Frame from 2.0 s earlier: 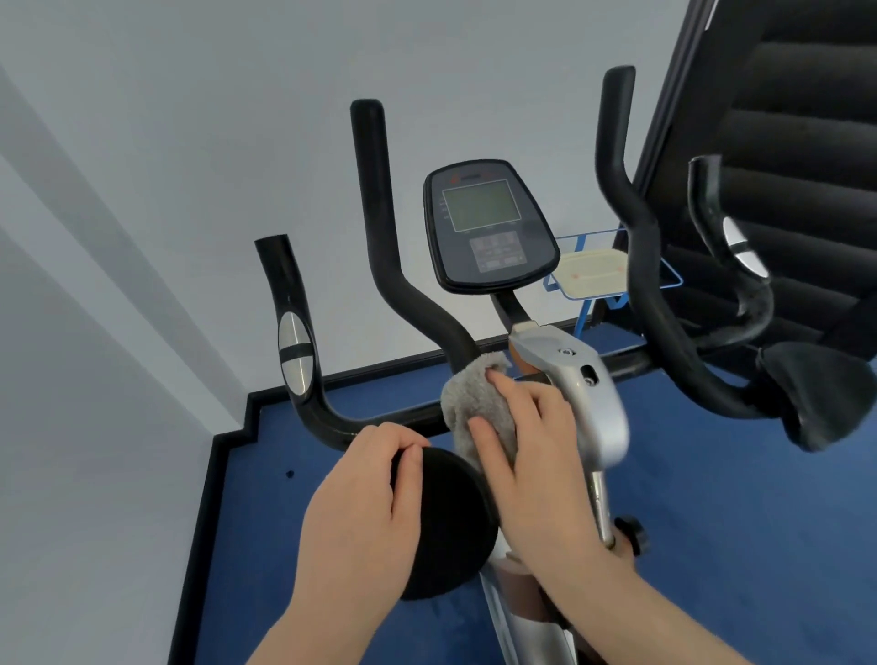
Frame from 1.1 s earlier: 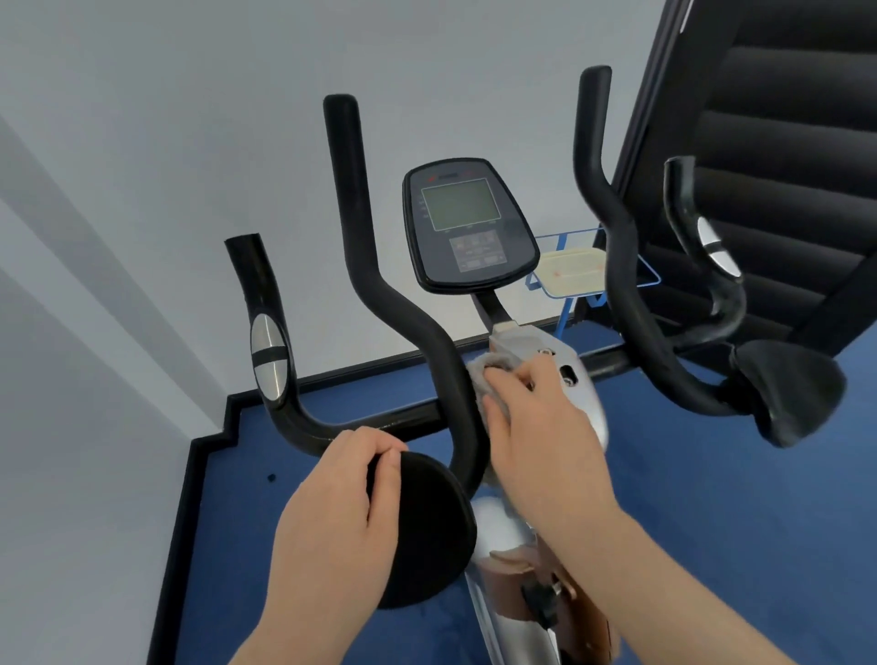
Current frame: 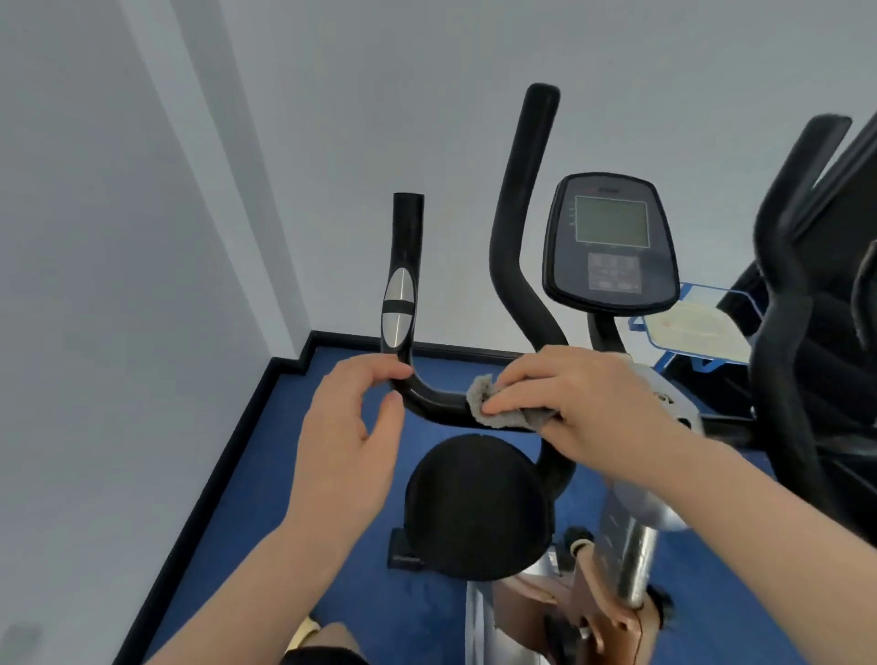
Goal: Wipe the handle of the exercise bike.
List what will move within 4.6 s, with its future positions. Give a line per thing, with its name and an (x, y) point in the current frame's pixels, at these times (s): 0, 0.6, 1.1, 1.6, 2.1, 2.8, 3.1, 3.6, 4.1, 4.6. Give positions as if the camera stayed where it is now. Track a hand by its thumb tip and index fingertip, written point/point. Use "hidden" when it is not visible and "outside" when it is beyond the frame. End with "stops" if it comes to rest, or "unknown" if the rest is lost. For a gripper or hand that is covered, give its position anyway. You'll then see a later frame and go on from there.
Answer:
small gray cloth: (504, 404) (465, 394) (503, 379) (494, 383) (473, 373) (373, 357) (392, 345) (387, 306) (395, 224) (390, 207)
left hand: (391, 397)/(412, 370) (369, 379)/(393, 345) (389, 353)/(417, 330) (400, 344)/(425, 334) (396, 326)/(412, 320) (353, 321)/(382, 292) (353, 317)/(381, 295) (340, 264)/(366, 230) (368, 228)/(398, 190) (366, 214)/(398, 185)
right hand: (524, 420)/(485, 409) (487, 401)/(445, 395) (506, 363)/(507, 355) (471, 393)/(499, 356) (458, 377)/(479, 358) (400, 314)/(418, 333) (384, 338)/(417, 330) (388, 295)/(427, 287) (393, 211)/(452, 182) (389, 197)/(440, 174)

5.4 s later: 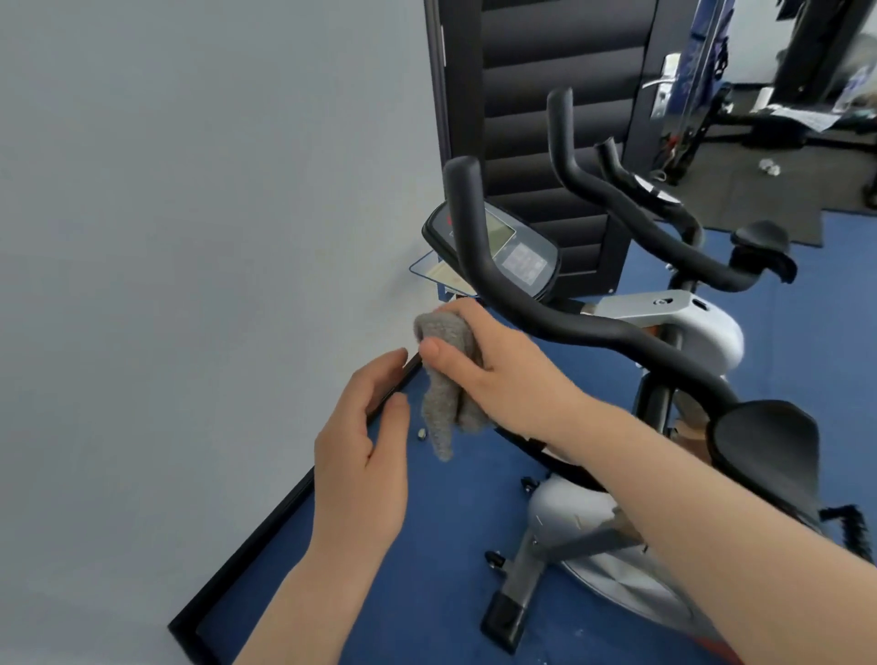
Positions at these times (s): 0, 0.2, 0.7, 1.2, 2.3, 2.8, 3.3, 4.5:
small gray cloth: (447, 376) (440, 370) (466, 403) (539, 457) (599, 469) (610, 471) (588, 434) (612, 427)
left hand: (394, 394)/(410, 348) (391, 401)/(409, 356) (387, 408)/(400, 360) (444, 408)/(466, 359) (474, 425)/(498, 384) (553, 450)/(573, 419) (548, 455)/(566, 426) (551, 470)/(571, 429)
right hand: (416, 339)/(423, 325) (405, 358)/(405, 325) (466, 361)/(466, 349) (550, 411)/(541, 401) (575, 464)/(584, 423) (613, 451)/(671, 412) (613, 398)/(670, 376) (634, 433)/(629, 425)

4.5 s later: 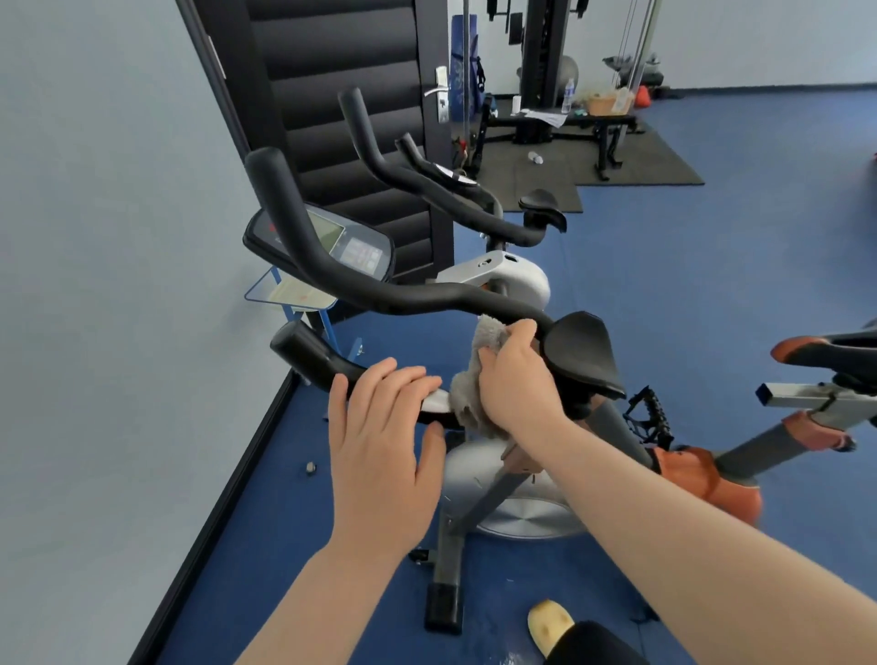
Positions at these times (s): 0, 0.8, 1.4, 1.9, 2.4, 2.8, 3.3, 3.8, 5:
small gray cloth: (474, 376) (477, 380) (474, 365) (470, 396) (477, 374) (460, 396) (515, 377) (458, 298) (500, 307)
left hand: (433, 425)/(439, 384) (429, 431)/(441, 386) (429, 431)/(439, 386) (427, 439)/(441, 387) (424, 438)/(438, 385) (416, 444)/(438, 384) (441, 368)/(455, 352) (425, 295)/(422, 263) (395, 314)/(402, 269)
right hand: (491, 373)/(487, 370) (480, 345)/(496, 338) (487, 343)/(502, 309) (482, 376)/(500, 355) (486, 358)/(508, 340) (468, 375)/(486, 336) (504, 347)/(485, 321) (456, 292)/(423, 266) (499, 318)/(472, 291)

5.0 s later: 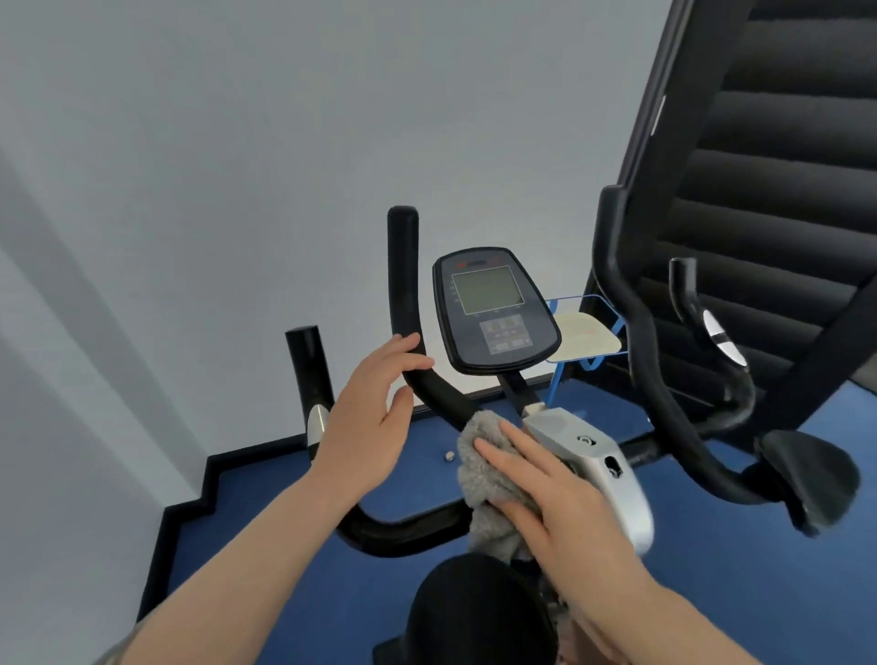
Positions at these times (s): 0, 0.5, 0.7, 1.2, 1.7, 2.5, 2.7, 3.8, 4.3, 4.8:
small gray cloth: (489, 483) (420, 379) (395, 324) (410, 299) (420, 281) (396, 287) (399, 270) (419, 220) (409, 324) (460, 390)
left hand: (400, 389)/(436, 362) (352, 270)/(382, 238) (339, 269)/(366, 236) (385, 236)/(403, 192) (378, 230)/(397, 200) (363, 240)/(384, 217) (361, 240)/(382, 211) (376, 248)/(389, 208) (375, 255)/(392, 208) (396, 358)/(419, 314)
right hand: (490, 493)/(467, 438) (420, 369)/(401, 322) (397, 337)/(383, 283) (410, 306)/(399, 276) (421, 263)/(417, 220) (392, 294)/(384, 260) (401, 275)/(390, 236) (413, 197)/(415, 194) (417, 327)/(389, 275) (470, 374)/(428, 351)

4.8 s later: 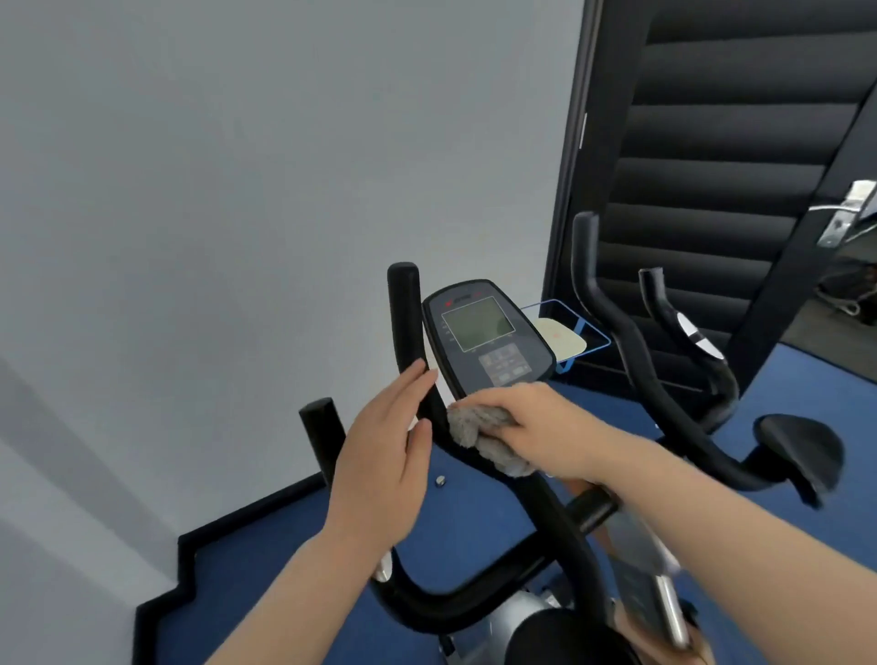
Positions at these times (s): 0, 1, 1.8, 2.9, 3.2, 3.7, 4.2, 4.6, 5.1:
small gray cloth: (486, 435) (522, 470) (533, 456) (415, 349) (418, 380) (449, 412) (436, 317) (416, 325) (404, 395)
left hand: (422, 417)/(435, 367) (415, 424)/(434, 395) (466, 482)/(487, 442) (345, 391)/(377, 370) (344, 391)/(378, 370) (354, 388)/(391, 371) (367, 384)/(395, 341) (365, 383)/(392, 354) (345, 414)/(379, 411)
right hand: (494, 417)/(446, 401) (498, 455)/(483, 424) (519, 469)/(499, 429) (405, 368)/(396, 353) (406, 392)/(398, 379) (446, 432)/(424, 401) (433, 303)/(431, 262) (412, 317)/(418, 266) (407, 405)/(389, 398)

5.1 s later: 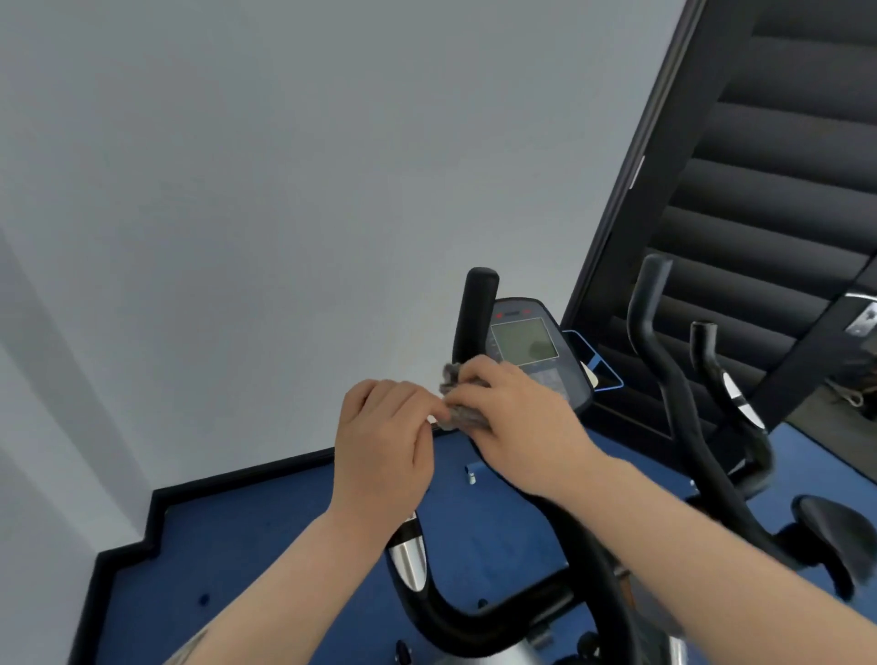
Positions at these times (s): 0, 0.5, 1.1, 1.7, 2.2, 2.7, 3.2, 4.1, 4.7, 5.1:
small gray cloth: (459, 400) (480, 438) (533, 483) (508, 459) (534, 490) (550, 429) (535, 418) (532, 470) (547, 475) (540, 467)
left hand: (404, 409)/(435, 413) (406, 420)/(439, 422) (431, 440)/(457, 448) (455, 452)/(487, 439) (447, 455)/(485, 441) (450, 455)/(485, 441) (454, 453)/(485, 441) (447, 453)/(477, 450) stops
right hand: (461, 411)/(442, 400) (493, 464)/(458, 438) (533, 472)/(535, 441) (485, 459)/(497, 439) (523, 482)/(528, 444) (533, 413)/(550, 382) (498, 428)/(533, 407) (526, 473)/(525, 451) (526, 496)/(528, 461) (523, 480)/(524, 453)

